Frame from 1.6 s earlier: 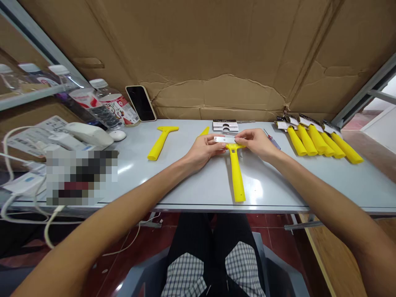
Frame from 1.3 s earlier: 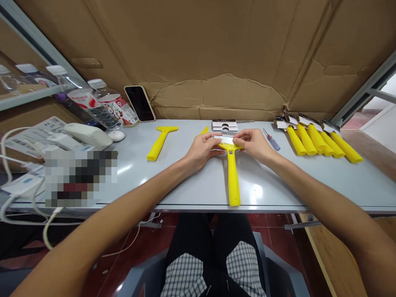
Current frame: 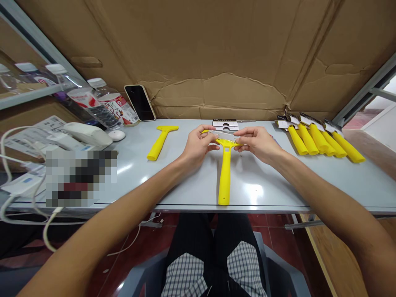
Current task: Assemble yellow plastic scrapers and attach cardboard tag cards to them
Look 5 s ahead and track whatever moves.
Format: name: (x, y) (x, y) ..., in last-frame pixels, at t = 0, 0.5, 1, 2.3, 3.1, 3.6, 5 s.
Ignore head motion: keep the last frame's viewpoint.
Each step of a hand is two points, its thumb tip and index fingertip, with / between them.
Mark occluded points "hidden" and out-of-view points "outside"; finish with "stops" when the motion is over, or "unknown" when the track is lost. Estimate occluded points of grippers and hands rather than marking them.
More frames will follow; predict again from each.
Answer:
yellow plastic scraper handle: (225, 172) (230, 173) (231, 171) (240, 160) (238, 170) (237, 170) (232, 171)
thin metal scraper blade: (225, 137) (227, 139) (226, 138) (234, 131) (228, 139) hidden hidden
yellow plastic clamp plate: hidden hidden hidden (201, 143) (201, 126) (226, 138) (229, 141)
left hand: (219, 136)/(214, 130) (220, 139)/(214, 131) (216, 139)/(211, 130) (203, 137)/(201, 134) (200, 127)/(199, 117) (227, 139)/(218, 134) (224, 138)/(217, 134)
right hand: (234, 141)/(233, 136) (238, 140)/(237, 134) (235, 139)/(236, 139) (245, 131)/(245, 128) (237, 140)/(237, 137) stops

